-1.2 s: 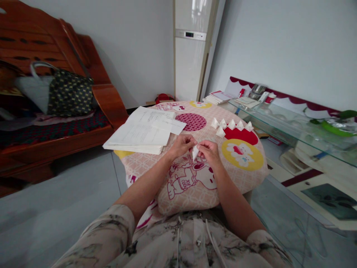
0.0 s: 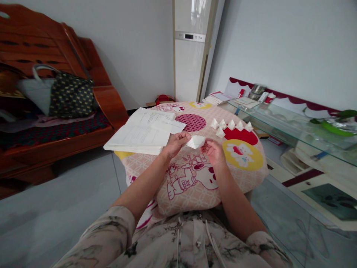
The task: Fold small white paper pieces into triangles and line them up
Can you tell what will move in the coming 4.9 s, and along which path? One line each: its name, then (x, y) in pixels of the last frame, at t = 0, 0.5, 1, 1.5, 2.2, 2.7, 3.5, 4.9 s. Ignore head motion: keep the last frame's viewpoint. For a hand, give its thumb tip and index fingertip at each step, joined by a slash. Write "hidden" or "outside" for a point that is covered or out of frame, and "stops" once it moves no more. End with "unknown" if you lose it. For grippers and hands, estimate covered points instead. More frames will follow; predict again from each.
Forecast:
small white folded paper: (195, 142) (195, 145) (196, 142) (198, 149) (197, 149) (197, 149) stops
left hand: (192, 137)/(188, 142) (191, 137)/(193, 139) (193, 142)/(194, 137) (198, 145)/(194, 149) (200, 150)/(197, 148) (198, 148)/(196, 144) (195, 148)/(193, 149) (198, 143)/(194, 147)
right hand: (207, 142)/(205, 141) (202, 145)/(202, 140) (204, 144)/(204, 140) (201, 144)/(198, 139) (201, 144)/(201, 146) (198, 144)/(199, 147) stops

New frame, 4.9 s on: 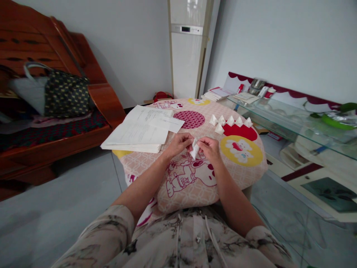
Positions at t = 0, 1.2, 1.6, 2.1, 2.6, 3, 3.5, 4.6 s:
small white folded paper: (195, 149) (197, 145) (192, 146) (187, 145) (191, 147) (192, 148) (192, 148) (191, 144)
left hand: (196, 140)/(193, 144) (194, 142)/(188, 147) (192, 135)/(190, 141) (191, 140)/(191, 139) (193, 141)/(195, 141) (194, 141)/(196, 142) (195, 142)/(195, 142) (191, 138)/(194, 132)
right hand: (198, 142)/(197, 145) (203, 138)/(203, 141) (196, 143)/(196, 145) (190, 148)/(190, 152) (195, 143)/(195, 147) (197, 142)/(196, 146) stops

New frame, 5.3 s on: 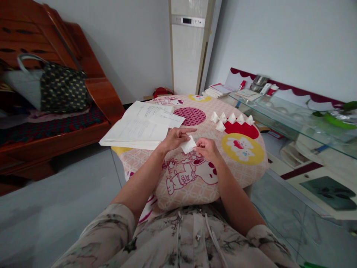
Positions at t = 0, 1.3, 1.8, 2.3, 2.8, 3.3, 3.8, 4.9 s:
small white folded paper: (189, 145) (190, 142) (191, 143) (195, 141) (198, 144) (199, 142) (201, 142) (203, 140)
left hand: (192, 139)/(196, 132) (191, 135)/(195, 124) (192, 137)/(195, 124) (194, 139)/(195, 126) (195, 142)/(199, 129) (197, 138)/(191, 143) (201, 142)/(192, 146) (204, 143)/(199, 149)
right hand: (193, 148)/(198, 148) (195, 142)/(197, 147) (195, 143)/(198, 148) (199, 139)/(201, 143) (200, 139)/(200, 138) (203, 137)/(205, 142) (205, 135)/(207, 141) (207, 136)/(207, 141)

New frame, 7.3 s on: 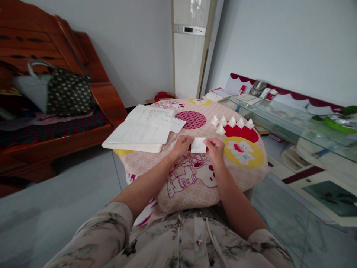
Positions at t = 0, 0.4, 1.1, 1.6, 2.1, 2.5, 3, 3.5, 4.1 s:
left hand: (197, 136)/(192, 146) (201, 141)/(194, 146) (198, 141)/(196, 140) (194, 143)/(194, 138) (193, 147)/(197, 145) (196, 156)/(199, 155) (196, 151)/(197, 154) (193, 149)/(194, 151) (192, 149)/(190, 151)
right hand: (204, 140)/(204, 143) (203, 140)/(202, 144) (196, 143)/(198, 149) (200, 149)/(200, 139) (197, 151)/(197, 147) (202, 153)/(199, 147) (203, 154)/(198, 153) (202, 150)/(200, 152) (202, 150)/(204, 152)

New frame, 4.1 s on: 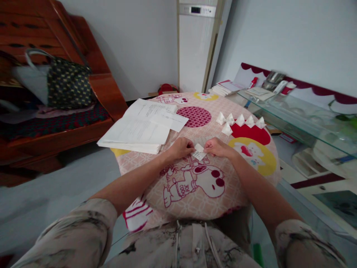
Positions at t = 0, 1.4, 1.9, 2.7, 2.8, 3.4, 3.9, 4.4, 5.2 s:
left hand: (194, 149)/(192, 152) (192, 152)/(190, 155) (191, 152)/(188, 154) (192, 152)/(186, 153) (191, 152)/(186, 152) (189, 151)/(195, 150) (189, 156)/(201, 156) stops

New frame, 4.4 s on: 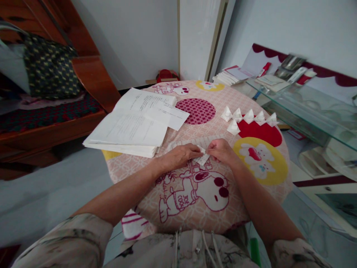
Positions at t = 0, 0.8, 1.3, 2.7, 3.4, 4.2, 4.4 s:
small white folded paper: (202, 157) (202, 158) (202, 156) (200, 157) (201, 155) (202, 135) (202, 139)
left hand: (189, 157)/(204, 157) (190, 157)/(203, 158) (189, 157)/(201, 159) (197, 153)/(197, 151) (202, 154)/(199, 154) (198, 139)/(196, 137) (194, 141)/(195, 140)
right hand: (208, 152)/(209, 153) (206, 153)/(206, 151) (207, 154)/(207, 153) (202, 154)/(204, 151) (203, 146)/(206, 149) (205, 142)/(206, 143) (210, 142)/(208, 144)

